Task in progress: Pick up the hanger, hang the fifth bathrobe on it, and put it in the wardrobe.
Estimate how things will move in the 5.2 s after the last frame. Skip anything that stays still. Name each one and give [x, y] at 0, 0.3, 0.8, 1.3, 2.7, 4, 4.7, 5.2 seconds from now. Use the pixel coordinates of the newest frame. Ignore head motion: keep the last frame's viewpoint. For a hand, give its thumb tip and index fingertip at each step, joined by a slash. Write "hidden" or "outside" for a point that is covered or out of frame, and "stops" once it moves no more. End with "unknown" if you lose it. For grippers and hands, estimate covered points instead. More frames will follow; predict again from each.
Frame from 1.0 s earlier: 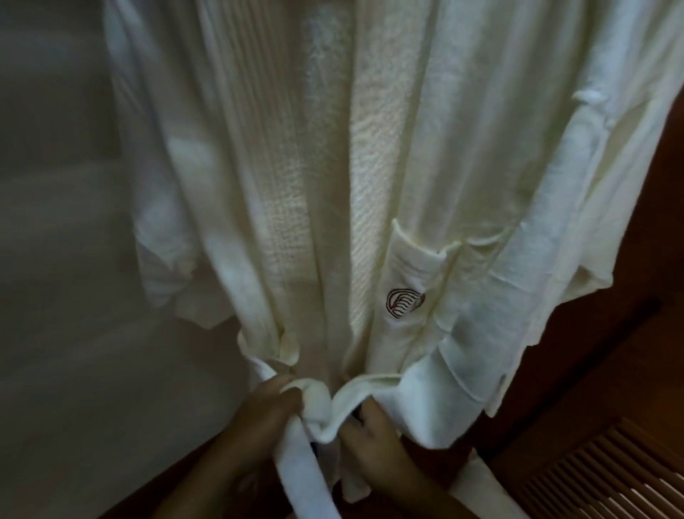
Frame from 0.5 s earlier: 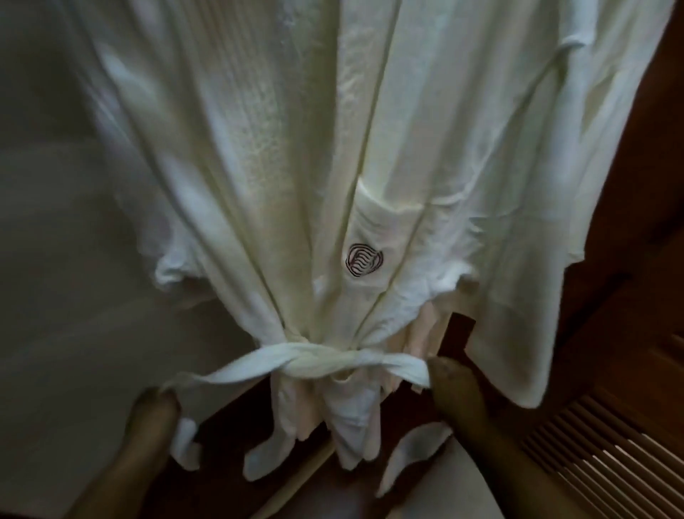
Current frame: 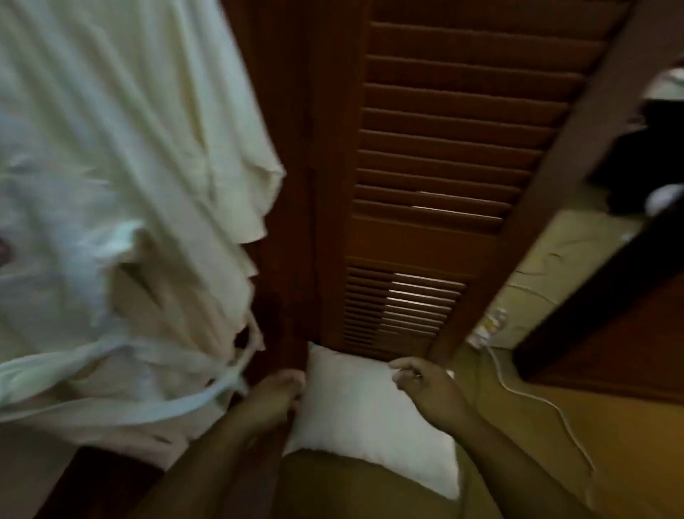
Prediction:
white bathrobe on dark hanger: hidden hidden outside outside outside [472, 433] outside outside
left hand: [299, 393]/[304, 390] [562, 442]/[568, 446] outside outside unknown
right hand: [397, 381]/[389, 374] outside outside unknown

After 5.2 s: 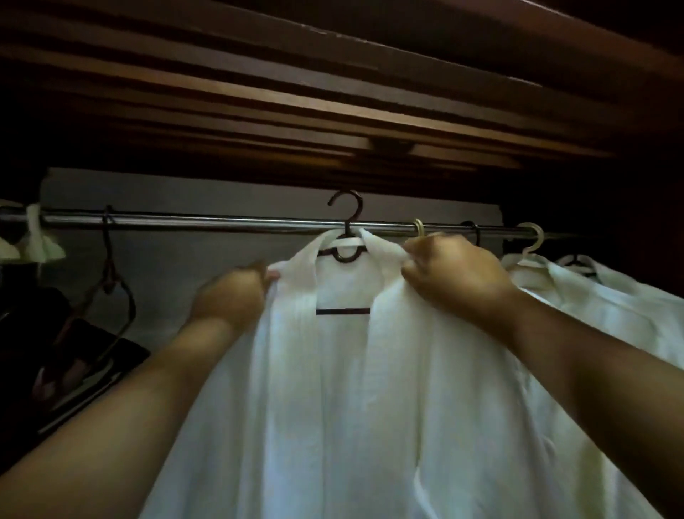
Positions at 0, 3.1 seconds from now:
white bathrobe on dark hanger: [342, 396] outside
left hand: [274, 268]/[262, 278] outside
right hand: [407, 262]/[400, 259] outside

